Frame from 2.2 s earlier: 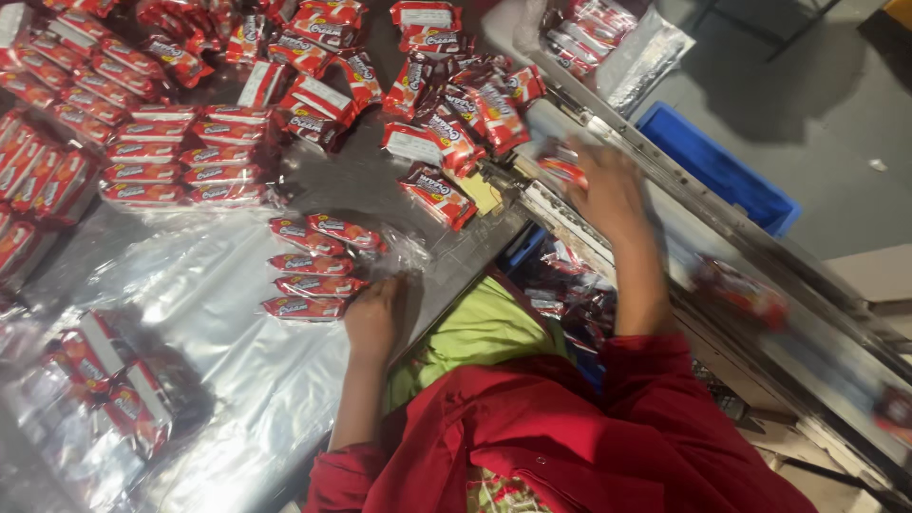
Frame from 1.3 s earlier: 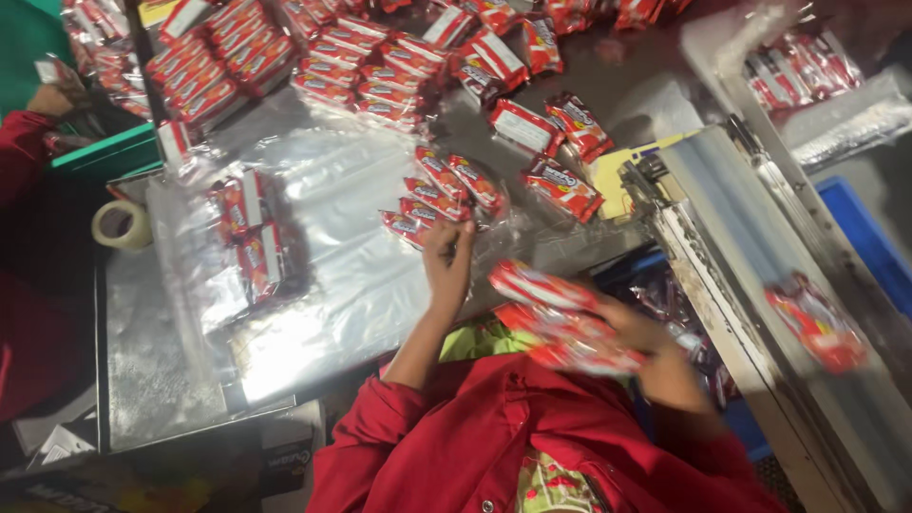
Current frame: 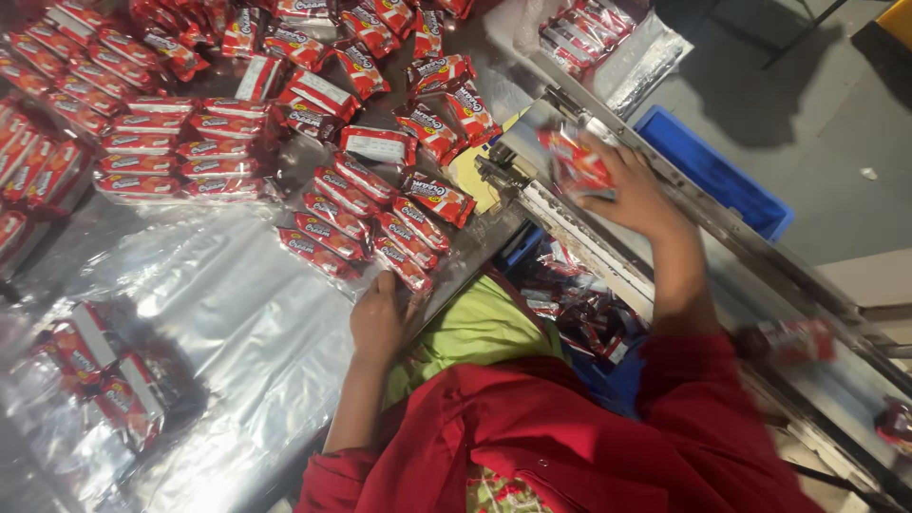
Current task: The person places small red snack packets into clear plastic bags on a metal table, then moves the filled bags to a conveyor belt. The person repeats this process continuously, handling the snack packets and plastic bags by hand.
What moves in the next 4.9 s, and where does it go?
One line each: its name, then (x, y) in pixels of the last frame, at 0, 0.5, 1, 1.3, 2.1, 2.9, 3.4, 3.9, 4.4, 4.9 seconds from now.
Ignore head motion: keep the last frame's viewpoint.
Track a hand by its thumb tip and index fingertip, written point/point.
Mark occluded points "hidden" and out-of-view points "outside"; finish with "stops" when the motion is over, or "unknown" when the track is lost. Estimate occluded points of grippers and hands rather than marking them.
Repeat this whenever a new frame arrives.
clear plastic bag of snack packets: (363, 228) (344, 221) (334, 213) (229, 150) (236, 134) stops
clear plastic bag of snack packets: hidden hidden hidden hidden (305, 280) (338, 263) (348, 264) (368, 251) (361, 252) (351, 247)
bunch of red snack packets: (409, 245) (393, 229) hidden hidden hidden hidden hidden hidden hidden hidden
bunch of red snack packets: (577, 161) (425, 296) (368, 258) hidden hidden hidden hidden hidden hidden hidden
bunch of red snack packets: hidden hidden hidden hidden (606, 165) (387, 276) (386, 267) (371, 252) (367, 252) (341, 217)
bunch of red snack packets: hidden hidden hidden hidden hidden hidden hidden (532, 143) (527, 180) (357, 261)
left hand: (422, 295)/(390, 282) (370, 289)/(370, 293) (329, 373)/(319, 362) (327, 369)/(304, 364) (327, 318)/(324, 316) (361, 287)/(361, 270) (345, 329)/(339, 318) (400, 314)/(378, 307) (382, 296)/(371, 300) (412, 332)/(409, 319)
right hand: (584, 191)/(588, 131) (440, 305)/(429, 296) (399, 260)/(408, 233) (334, 138)/(325, 124) (600, 201)/(609, 151) (422, 318)/(414, 256) (393, 282)/(400, 248) (515, 186)/(523, 151) (534, 234)/(529, 182) (369, 282)/(374, 241)

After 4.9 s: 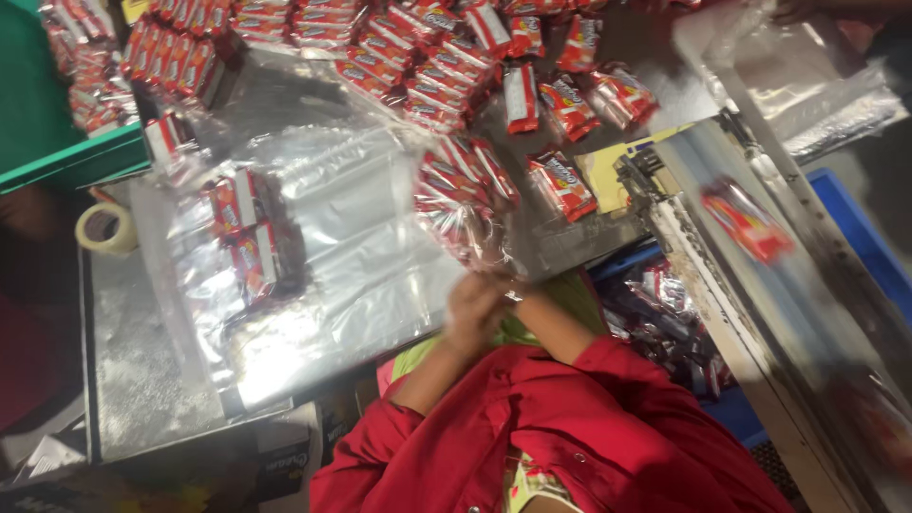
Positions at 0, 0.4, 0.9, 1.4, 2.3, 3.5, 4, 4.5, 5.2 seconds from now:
clear plastic bag of snack packets: (465, 204) (457, 211) (448, 205) (439, 198) (465, 201) (454, 159) (422, 59) stops
clear plastic bag of snack packets: hidden hidden hidden hidden hidden hidden hidden (427, 214) (473, 201)
bunch of red snack packets: (473, 171) (471, 190) (463, 181) (450, 182) (462, 163) hidden hidden hidden hidden
bunch of red snack packets: (459, 221) (432, 226) (422, 213) (408, 213) (429, 202) hidden hidden hidden hidden
bunch of red snack packets: hidden (719, 193) (763, 221) (513, 310) (502, 226) hidden hidden hidden hidden
bunch of red snack packets: hidden hidden hidden hidden (710, 190) (458, 201) hidden hidden hidden
bunch of red snack packets: hidden hidden hidden hidden hidden hidden hidden (733, 217) (754, 207)
left hand: (501, 298)/(503, 285) (470, 273)/(486, 249) (474, 257)/(482, 243) (454, 235)/(459, 237) (501, 274)/(472, 251) (426, 303)/(425, 285) (417, 317)/(416, 300) (434, 285)/(439, 271) (454, 267)/(458, 245)
right hand: (463, 243)/(480, 206) (684, 212)/(729, 171) (748, 259)/(799, 197) (550, 317)/(525, 268) (706, 225)/(739, 182) (460, 238)/(455, 200) (430, 179)/(430, 137) (713, 227)/(753, 185) (717, 257)/(790, 190)

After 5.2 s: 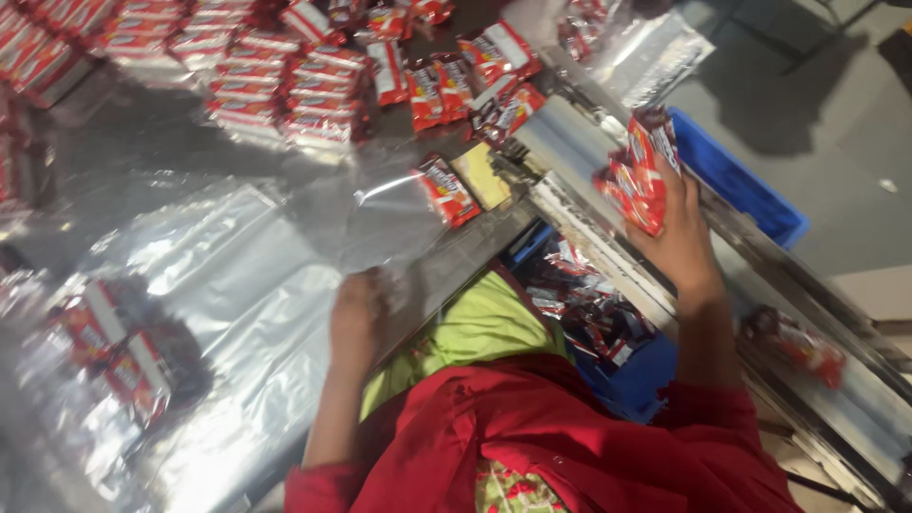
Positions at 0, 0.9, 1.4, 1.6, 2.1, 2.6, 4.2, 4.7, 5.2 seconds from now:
clear plastic bag of snack packets: (382, 228) (367, 228) (367, 236) (382, 238) (380, 231) (353, 229) stops
bunch of red snack packets: (637, 174) (381, 247) (369, 235) (379, 231) (383, 226) (351, 198) (323, 196) stops
bunch of red snack packets: hidden hidden hidden hidden (564, 210) (333, 256) (307, 251) stops
bunch of red snack packets: hidden hidden hidden hidden hidden hidden hidden (563, 143) (495, 286)
left hand: (381, 299)/(379, 276) (383, 297)/(377, 271) (404, 302)/(383, 293) (407, 296)/(389, 298) (390, 280)/(386, 284) (404, 318)/(404, 313) (414, 290)/(387, 276) (411, 288)/(384, 285) (386, 277)/(384, 283)
right hand: (620, 227)/(662, 153) (413, 307)/(408, 288) (429, 301)/(418, 285) (525, 194)/(536, 163) (566, 253)/(565, 212) (408, 316)/(388, 298) (458, 287)/(442, 288) (566, 171)/(567, 122) (520, 314)/(501, 263)

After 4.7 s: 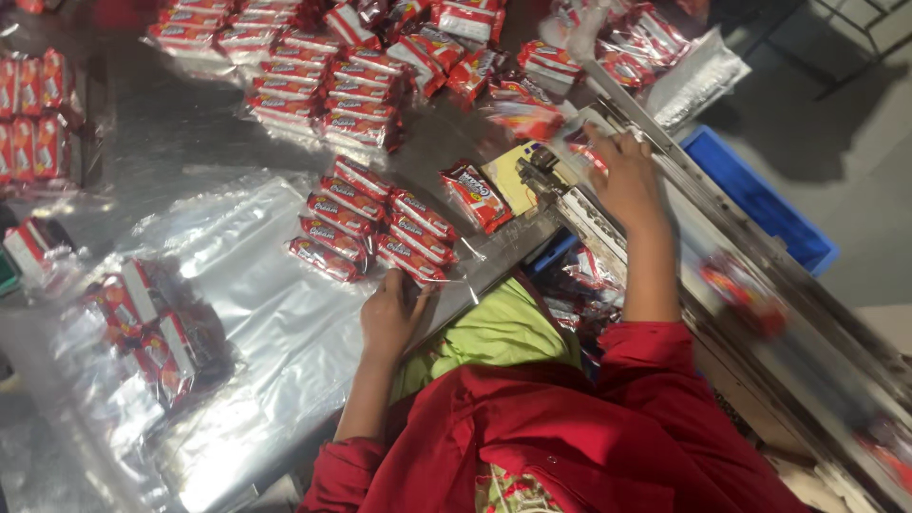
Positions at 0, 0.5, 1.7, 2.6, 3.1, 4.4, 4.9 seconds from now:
clear plastic bag of snack packets: (373, 228) (376, 228) (299, 107) stops
clear plastic bag of snack packets: hidden hidden (330, 253) (380, 236) (386, 229) (400, 244) (400, 251)
bunch of red snack packets: (589, 152) (513, 293) hidden hidden hidden hidden hidden
bunch of red snack packets: hidden hidden hidden (630, 190) (466, 247) (401, 241) (403, 246)
left hand: (429, 290)/(402, 285) (404, 277)/(402, 283) (419, 338)/(393, 306) (376, 331)/(379, 305) (426, 295)/(413, 280) (419, 309)/(401, 303) (423, 304)/(406, 307)
right hand: (590, 181)/(593, 132) (537, 322)/(520, 270) (520, 207)/(522, 165) (620, 239)/(662, 160) (462, 294)/(505, 226) (483, 279)/(479, 270) (584, 239)/(583, 186)

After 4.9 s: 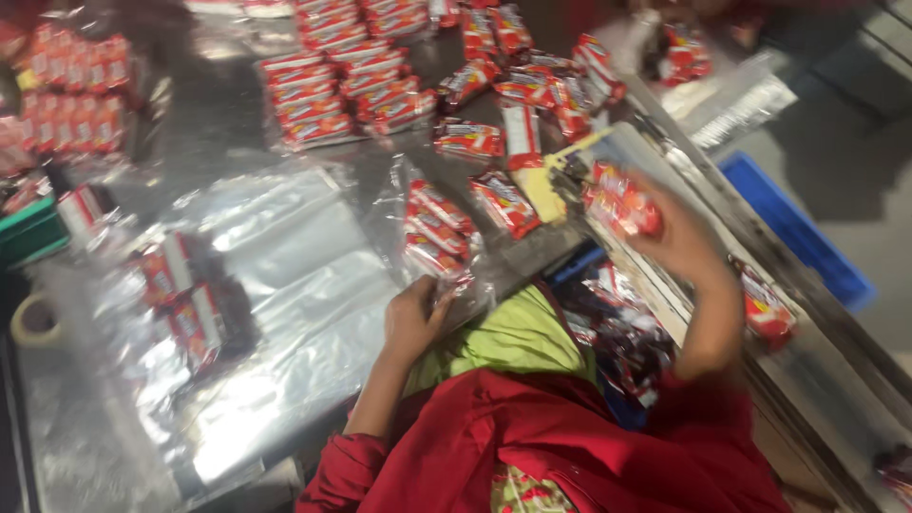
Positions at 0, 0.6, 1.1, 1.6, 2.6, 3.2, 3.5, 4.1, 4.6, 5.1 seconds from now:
clear plastic bag of snack packets: (435, 235) (412, 227) (410, 224) (412, 216) (416, 210) (429, 205) (408, 191) (268, 93) stops
clear plastic bag of snack packets: hidden hidden hidden hidden hidden hidden hidden hidden (334, 273) (406, 231)
bunch of red snack packets: (437, 231) (409, 195) (415, 196) (414, 193) (407, 168) (414, 168) (378, 153) hidden hidden hidden
bunch of red snack packets: (621, 200) (381, 246) (385, 243) (379, 238) (379, 220) (385, 216) (364, 202) hidden hidden hidden
bunch of red snack packets: hidden hidden (670, 194) (490, 327) (460, 232) (469, 229) (441, 185) hidden hidden hidden
bunch of red snack packets: hidden hidden hidden hidden (664, 184) (483, 315) (434, 236) hidden hidden hidden
bunch of red snack packets: hidden hidden hidden hidden hidden hidden hidden hidden (714, 191) (689, 194)
left hand: (451, 290)/(433, 292) (442, 289)/(436, 282) (449, 291)/(444, 283) (418, 265)/(419, 270) (462, 286)/(435, 272) (435, 254)/(433, 265) (449, 308)/(445, 289) (375, 328)/(355, 323) (351, 341)/(340, 351) (449, 301)/(445, 282)
right hand: (622, 241)/(626, 187) (510, 264)/(501, 259) (668, 226)/(698, 155) (521, 345)/(492, 291) (572, 197)/(588, 165) (510, 340)/(498, 297) (461, 245)/(458, 231) (413, 189)/(418, 150) (681, 209)/(718, 167) (660, 247)/(716, 173)

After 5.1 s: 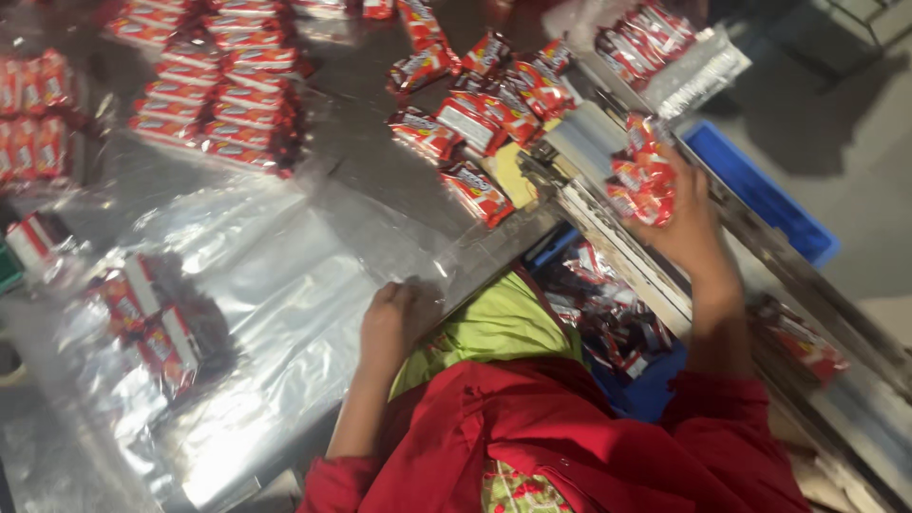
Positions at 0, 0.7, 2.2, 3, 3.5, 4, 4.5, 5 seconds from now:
clear plastic bag of snack packets: (373, 242) (373, 243) (374, 238) (366, 247) (361, 246) (367, 235) (367, 257) (348, 254)
bunch of red snack packets: (643, 174) (397, 249) (369, 204) (372, 221) (370, 219) (373, 212) (337, 227) (327, 214)
bunch of red snack packets: hidden hidden (384, 260) (347, 277) (347, 273) (349, 262) (328, 280) (305, 266)
bunch of red snack packets: hidden hidden hidden (463, 204) (398, 114) (470, 336) (412, 271) (392, 269)
left hand: (425, 307)/(419, 288) (353, 319)/(350, 308) (404, 316)/(405, 319) (413, 317)/(400, 315) (411, 313)/(398, 314) (384, 296)/(386, 300) (434, 325)/(410, 314) (406, 320)/(386, 318)
right hand: (622, 229)/(665, 152) (395, 275)/(396, 239) (400, 282)/(394, 261) (478, 223)/(475, 168) (413, 142)/(399, 84) (503, 317)/(454, 286) (420, 285)/(430, 247) (331, 80)/(289, 31)

